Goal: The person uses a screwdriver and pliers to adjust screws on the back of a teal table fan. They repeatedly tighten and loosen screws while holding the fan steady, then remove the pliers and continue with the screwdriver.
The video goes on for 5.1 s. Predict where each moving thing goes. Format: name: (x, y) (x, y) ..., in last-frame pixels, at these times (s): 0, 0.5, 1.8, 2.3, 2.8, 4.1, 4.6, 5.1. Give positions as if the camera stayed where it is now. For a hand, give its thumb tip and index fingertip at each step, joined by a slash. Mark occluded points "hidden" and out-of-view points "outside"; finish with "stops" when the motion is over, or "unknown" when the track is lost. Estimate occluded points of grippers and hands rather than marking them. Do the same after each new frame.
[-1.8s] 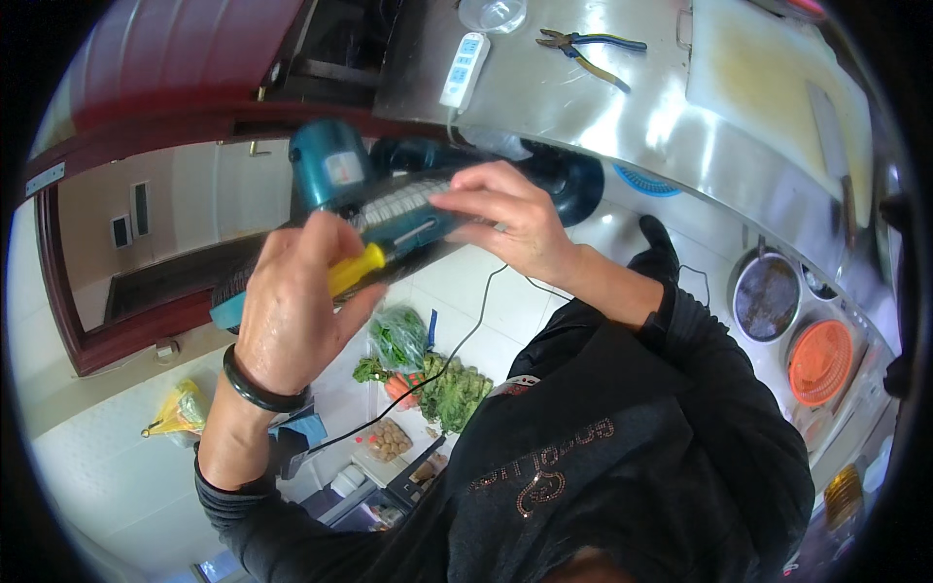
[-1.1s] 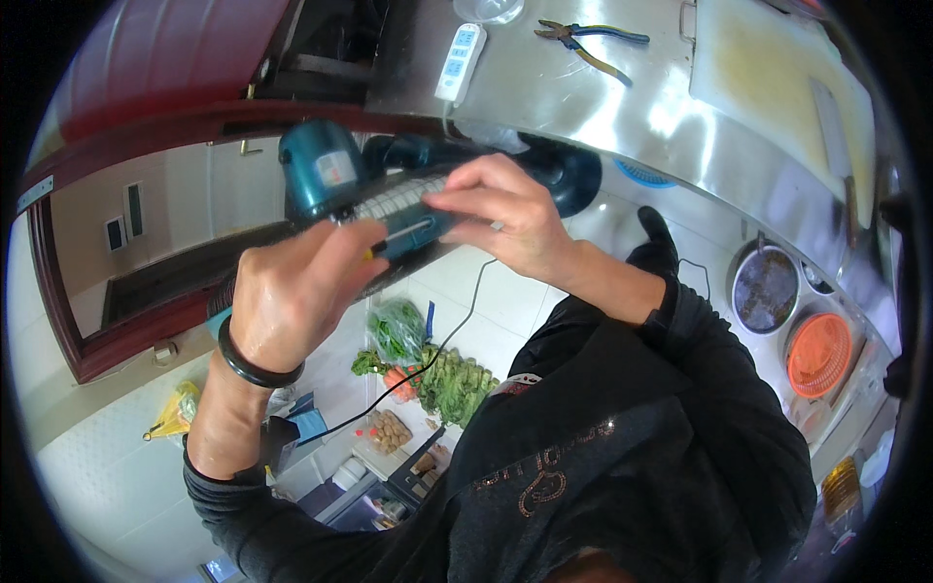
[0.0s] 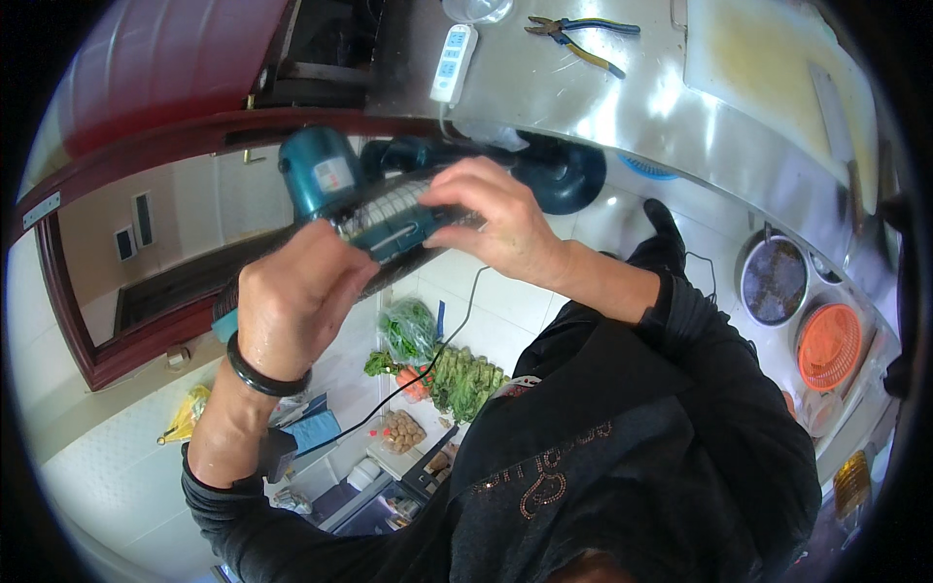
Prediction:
teal pedestal fan: (354, 207) (355, 209) (353, 207) (355, 210) (354, 210) (360, 226) (365, 191) (322, 243)
yellow-handled screwdriver: (373, 249) (370, 244) (363, 245) (369, 242) (365, 236) (349, 380) (412, 380) (407, 395)
left hand: (357, 272)/(354, 265) (358, 250)/(328, 247) (344, 270)/(342, 260) (360, 247)/(342, 251) (339, 257)/(346, 245) (355, 384)/(342, 374) (406, 384)/(408, 383) (400, 399)/(405, 396)
right hand: (435, 236)/(427, 199) (429, 248)/(425, 209) (430, 234)/(428, 193) (428, 235)/(431, 198) (426, 240)/(429, 197) (465, 263)/(457, 221) (483, 265)/(467, 227) (386, 351)/(345, 332)

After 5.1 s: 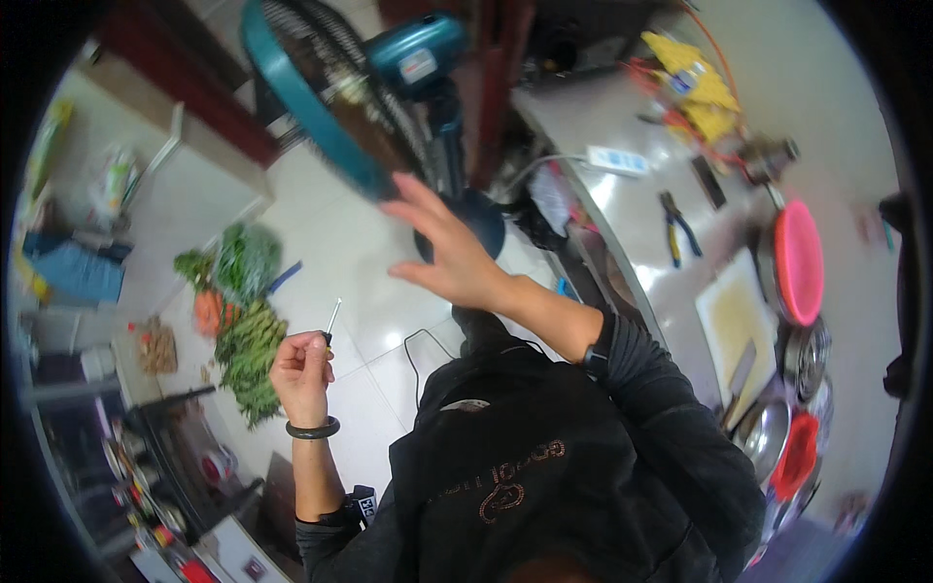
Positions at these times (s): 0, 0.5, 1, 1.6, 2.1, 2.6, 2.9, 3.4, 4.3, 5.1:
yellow-handled screwdriver: (327, 338) (365, 474) (403, 561) outside outside outside (412, 574) (465, 492) (684, 242) (542, 239)
pliers with blue and yellow handles: (675, 223) (675, 223) (675, 223) (675, 223) (675, 223) (675, 223) (675, 223) (675, 223) (670, 213) (452, 249)
left hand: (315, 338)/(318, 338) (367, 541)/(372, 537) (412, 562)/(396, 560) outside outside outside outside/(336, 577) (326, 462)/(328, 451) (584, 170)/(588, 161) (492, 277)/(484, 253)
right hand: (396, 274)/(385, 210) (395, 207)/(380, 192) (341, 405)/(319, 400) outside outside outside outside/(417, 576) (454, 504)/(462, 499) (667, 256)/(680, 242) (527, 265)/(526, 241)

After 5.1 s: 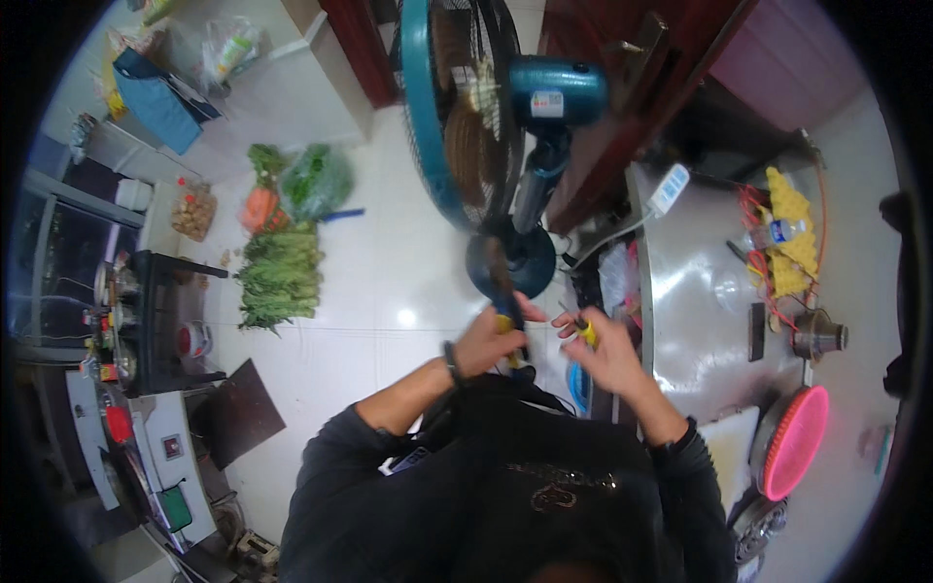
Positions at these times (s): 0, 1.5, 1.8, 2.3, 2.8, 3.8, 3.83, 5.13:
teal pedestal fan: (496, 109) (482, 125) (484, 104) (459, 85) (441, 67) (376, 48) stops
yellow-handled screwdriver: (585, 329) (618, 242) (701, 186) (699, 258) (703, 265) (523, 16) (490, 9) (320, 21)
pliers with blue and yellow handles: (504, 299) (403, 232) (409, 229) (375, 171) (321, 116) (304, 112) (301, 116) (294, 106)
white power strip: (669, 189) (671, 195) (713, 167) (739, 247) (741, 254) hidden hidden (647, 203)
left hand: (525, 339)/(530, 314) (440, 265)/(423, 245) (445, 242)/(404, 219) (413, 181)/(385, 165) (342, 128)/(331, 115) (334, 124)/(317, 106) (332, 128)/(316, 108) (322, 141)/(306, 104)
right hand: (560, 345)/(571, 322) (624, 249)/(628, 246) (698, 194)/(705, 194) (688, 256)/(697, 263) (692, 259)/(700, 263) (516, 25)/(534, 24) (486, 20)/(500, 14) (327, 15)/(317, 13)

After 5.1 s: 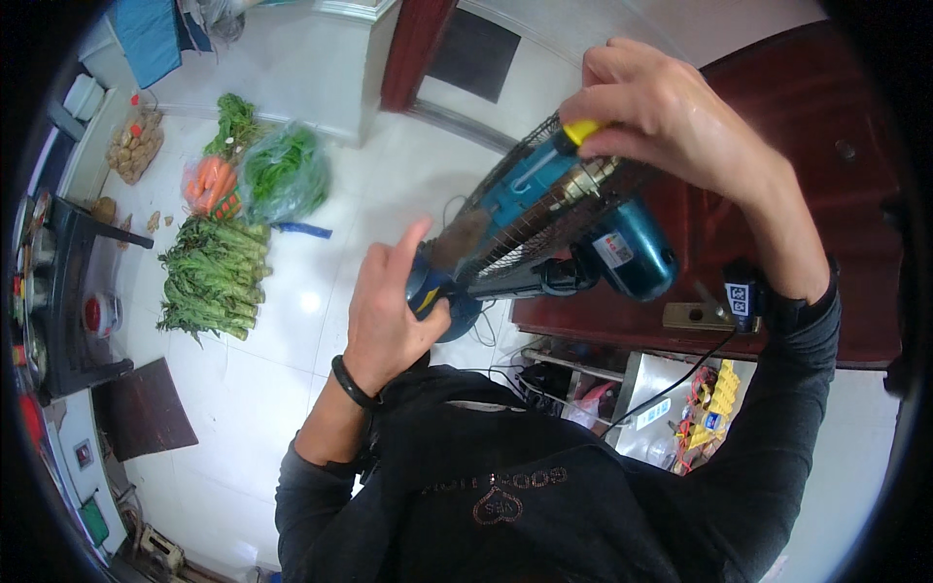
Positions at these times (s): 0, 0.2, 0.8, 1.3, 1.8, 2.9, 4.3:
yellow-handled screwdriver: (569, 140) (570, 148) (578, 152) (582, 150) (583, 152) (566, 147) (602, 155)
pliers with blue and yellow handles: (437, 270) (440, 269) (439, 288) (446, 289) (445, 269) (440, 279) (469, 269)
left hand: (426, 301)/(423, 224) (414, 309)/(431, 227) (425, 324)/(427, 248) (463, 334)/(452, 237) (440, 308)/(436, 233) (437, 307)/(432, 251) (458, 300)/(449, 246)
right hand: (586, 141)/(580, 122) (592, 145)/(584, 126) (601, 148)/(593, 132) (603, 152)/(593, 133) (603, 156)/(597, 135) (575, 151)/(588, 123) (592, 155)/(641, 145)

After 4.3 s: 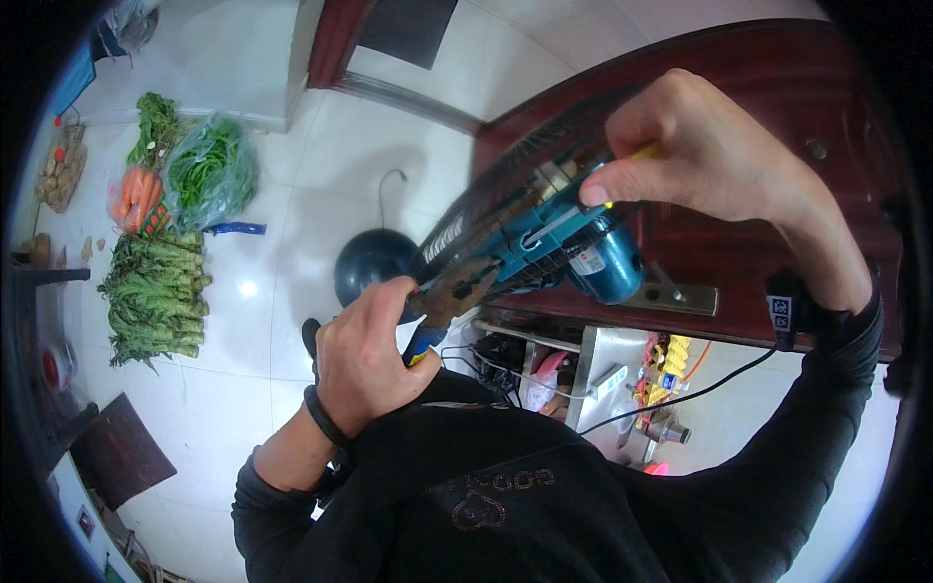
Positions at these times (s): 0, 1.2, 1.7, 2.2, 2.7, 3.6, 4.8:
yellow-handled screwdriver: (598, 201) (528, 258) (547, 186) (570, 197) (566, 216) (553, 224) (520, 234)
pliers with blue and yellow handles: (434, 306) (435, 293) (381, 336) (380, 362) (400, 356) (406, 306) (395, 316)
left hand: (425, 338)/(410, 286) (408, 328)/(394, 268) (417, 374)/(378, 326) (425, 409)/(397, 321) (405, 400)/(397, 317) (380, 330)/(383, 274) (374, 330)/(377, 284)
right hand: (593, 211)/(639, 184) (538, 280)/(594, 212) (545, 210)/(596, 159) (565, 221)/(612, 175) (563, 234)/(608, 194) (554, 242)/(597, 197) (528, 252)/(560, 203)

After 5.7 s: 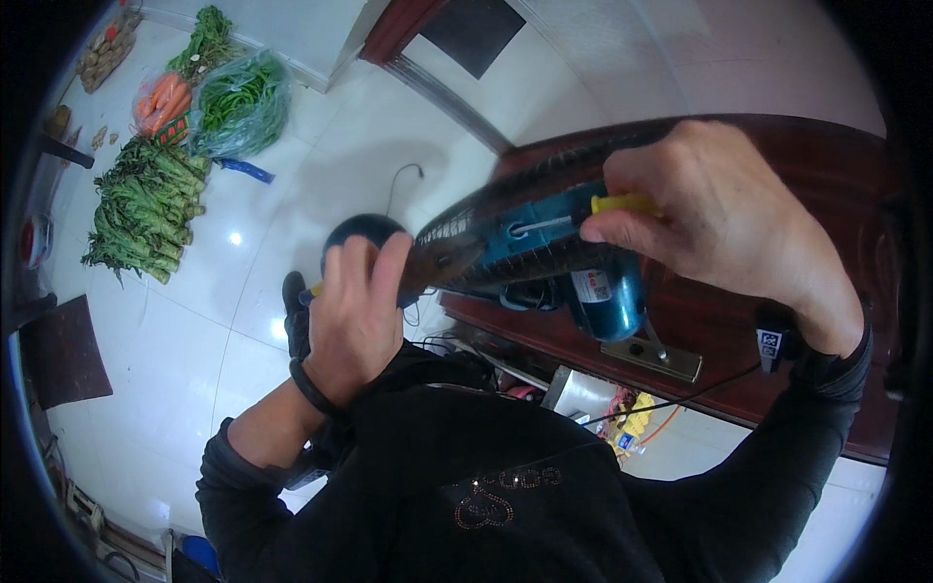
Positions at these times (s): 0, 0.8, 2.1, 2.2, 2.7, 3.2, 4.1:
yellow-handled screwdriver: (598, 210) (587, 207) (587, 214) (590, 215) (593, 219) (581, 210) (596, 187)
pliers with blue and yellow handles: (411, 270) (414, 273) (413, 273) (417, 272) (415, 269) (432, 264) (416, 252)
left hand: (376, 290)/(405, 237) (377, 301)/(402, 241) (387, 298)/(403, 243) (388, 298)/(407, 242) (385, 296)/(406, 240) (395, 278)/(423, 228) (388, 265)/(408, 215)
right hand: (600, 223)/(630, 204) (575, 214)/(606, 212) (579, 212)/(611, 205) (587, 198)/(614, 204) (569, 224)/(636, 204) (596, 207)/(636, 207) (587, 185)/(622, 181)

